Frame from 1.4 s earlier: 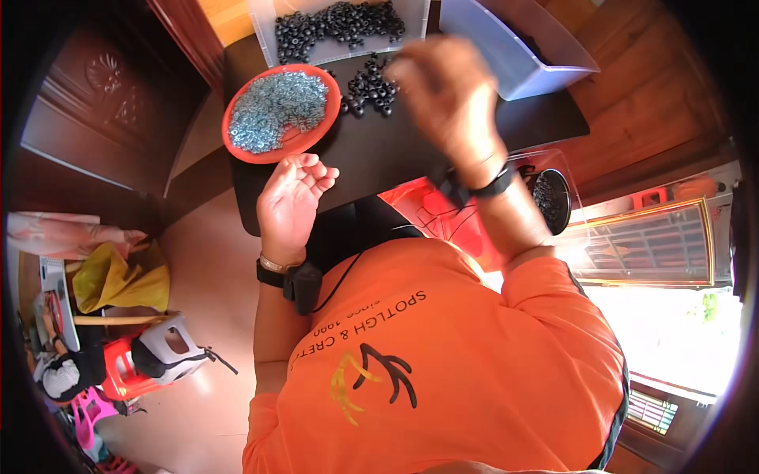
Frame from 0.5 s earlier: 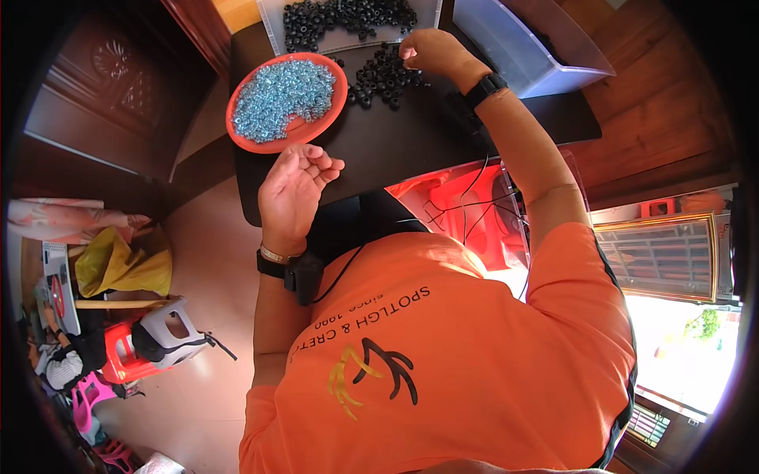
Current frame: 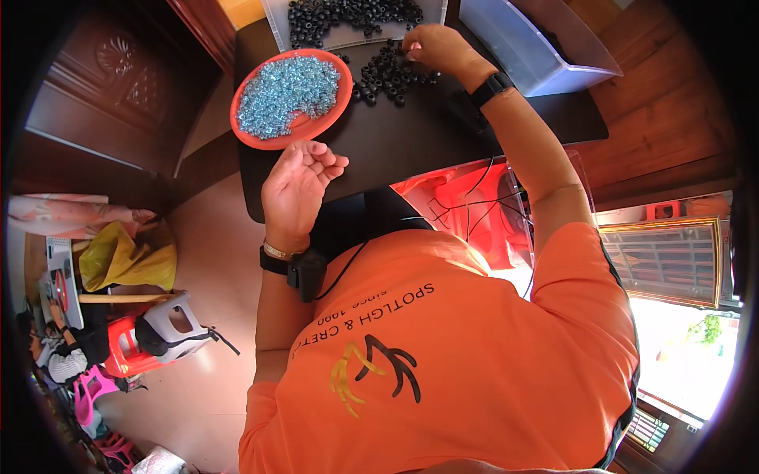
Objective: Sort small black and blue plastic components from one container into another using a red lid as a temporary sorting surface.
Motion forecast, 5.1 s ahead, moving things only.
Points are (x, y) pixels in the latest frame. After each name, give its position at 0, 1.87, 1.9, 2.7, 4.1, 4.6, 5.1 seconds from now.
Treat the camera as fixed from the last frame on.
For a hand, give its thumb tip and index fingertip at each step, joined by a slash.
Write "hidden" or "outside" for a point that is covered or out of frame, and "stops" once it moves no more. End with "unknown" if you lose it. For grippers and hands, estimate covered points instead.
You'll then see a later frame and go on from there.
small black plastic cap: hidden (322, 157) (321, 157) (327, 156) (298, 148) stops
left hand: (293, 151)/(318, 150) (310, 155)/(329, 152) (311, 155)/(330, 152) (316, 152)/(332, 158) (283, 151)/(304, 149) (288, 154)/(306, 153) (290, 152)/(307, 151)
right hand: (410, 55)/(407, 47) (333, 156)/(325, 151) (333, 155)/(325, 150) (342, 156)/(335, 149) (306, 110)/(310, 101) stops

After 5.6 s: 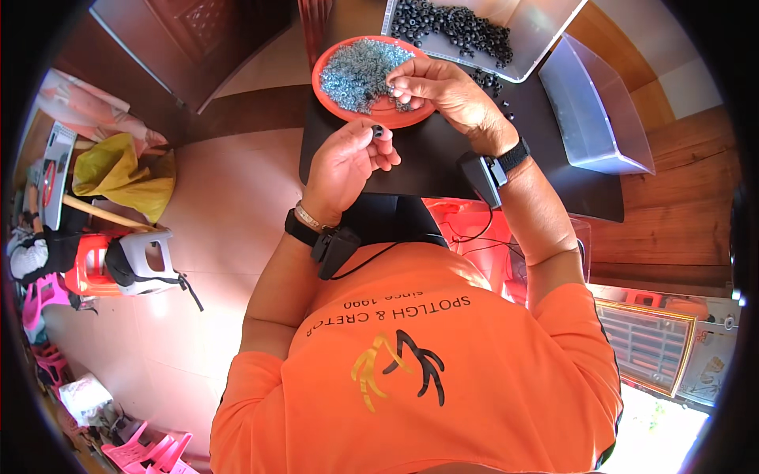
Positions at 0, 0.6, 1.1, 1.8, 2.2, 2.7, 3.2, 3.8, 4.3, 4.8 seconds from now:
small black plastic ring: hidden hidden hidden (385, 88) (395, 108) (389, 117) (383, 112) (388, 122) (383, 127) (380, 131)
tiny translucent blue insert: (390, 90) (378, 128) hidden hidden hidden hidden hidden hidden hidden hidden
right hand: (397, 85)/(390, 86) (385, 123)/(376, 124) (396, 123)/(383, 114) (391, 93)/(382, 87) (404, 110)/(388, 100) (394, 118)/(382, 112) (389, 114)/(375, 107) (394, 123)/(382, 114) (390, 127)/(379, 120) (394, 129)/(381, 124)

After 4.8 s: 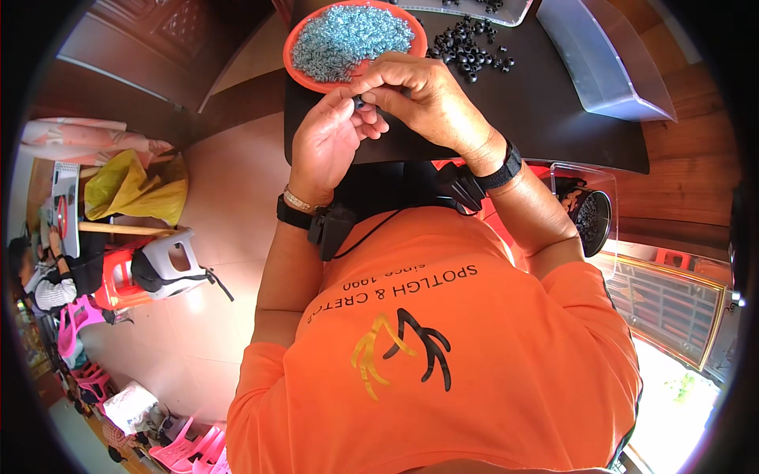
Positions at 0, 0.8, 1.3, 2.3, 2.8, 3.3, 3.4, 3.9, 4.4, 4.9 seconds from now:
left hand: (342, 99)/(367, 96) (337, 93)/(368, 80) (333, 95)/(367, 80) (330, 96)/(359, 79) (333, 97)/(360, 105) unknown
right hand: (374, 93)/(358, 91) (360, 110)/(351, 87) (359, 106)/(350, 90) (353, 113)/(345, 90) outside (489, 51)/(482, 41) (485, 58)/(480, 48) (469, 55)/(467, 40) (363, 104)/(360, 87) (366, 115)/(351, 87)

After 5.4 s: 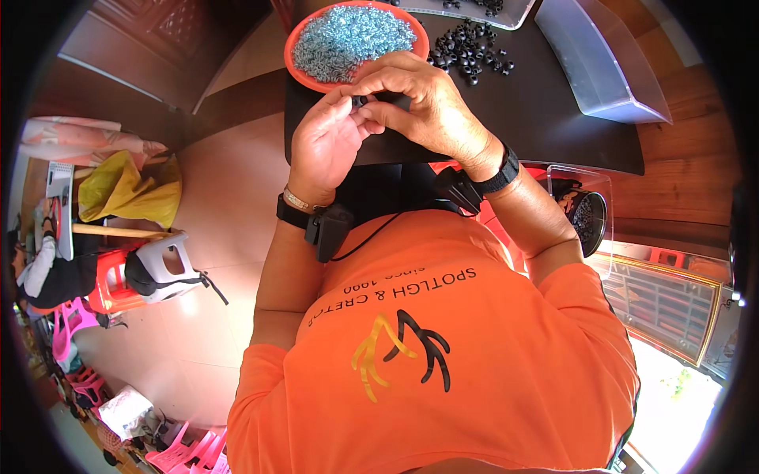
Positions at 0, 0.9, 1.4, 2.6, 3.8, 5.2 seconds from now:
small black plastic cap: (358, 102) (359, 105) (340, 95) (343, 98) outside (386, 16)
tiny translucent blue insert: hidden hidden hidden hidden outside (390, 9)
left hand: (337, 98)/(366, 86) (346, 103)/(370, 99) (326, 101)/(346, 96) (329, 101)/(350, 97) outside/(394, 2) (371, 17)/(394, 14)
right hand: (370, 111)/(356, 91) (375, 106)/(362, 94) (376, 62)/(374, 59) (381, 56)/(379, 56) outside (399, 14)/(387, 2)

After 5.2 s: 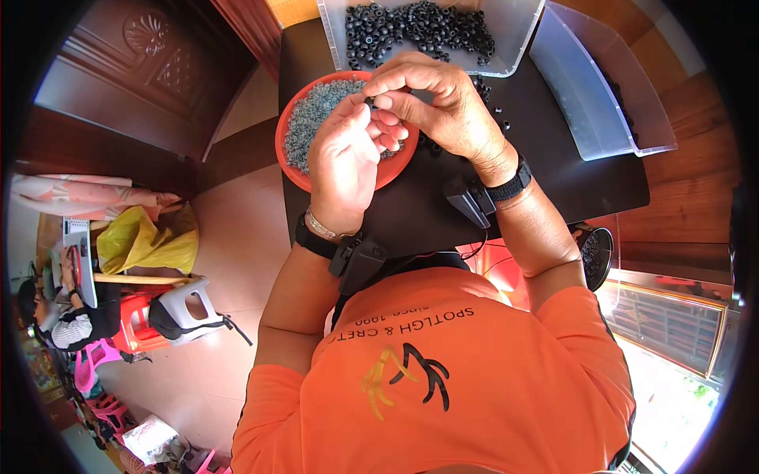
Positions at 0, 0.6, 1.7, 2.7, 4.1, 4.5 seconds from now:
small black plastic cap: (370, 103) (373, 102) (361, 98) (367, 103) (398, 115) (407, 121)
small black plastic ring: hidden hidden hidden hidden (424, 94) (412, 113)
left hand: (354, 107)/(378, 99) (355, 105)/(381, 91) (344, 104)/(369, 103) (347, 106)/(375, 106) (382, 117)/(407, 112) (389, 117)/(413, 114)
right hand: (381, 104)/(368, 92) (380, 115)/(370, 94) (468, 85)/(465, 76) (470, 100)/(462, 92) (434, 99)/(424, 91) (423, 117)/(417, 106)

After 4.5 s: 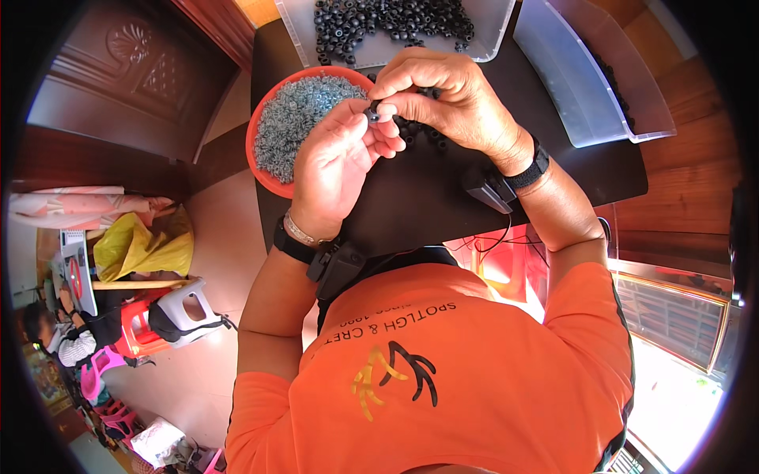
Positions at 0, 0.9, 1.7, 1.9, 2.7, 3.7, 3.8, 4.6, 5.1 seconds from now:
small black plastic cap: (371, 115) (363, 111) (360, 112) (363, 93) hidden hidden hidden hidden hidden
small black plastic cap: hidden hidden hidden hidden hidden (353, 104) (352, 104) (293, 96) (292, 95)
left hand: (351, 112)/(378, 107) (343, 112)/(366, 101) (344, 107)/(368, 105) (338, 110)/(369, 103) (326, 104)/(357, 104) (337, 107)/(356, 98) (337, 107)/(356, 96) (280, 105)/(300, 96) (277, 102)/(299, 94)
right hand: (387, 109)/(379, 98) (373, 126)/(365, 97) (372, 122)/(361, 101) (384, 91)/(384, 70) (458, 85)/(454, 74) (363, 112)/(354, 93) (362, 115)/(354, 94) (379, 106)/(375, 99) (344, 111)/(337, 104)

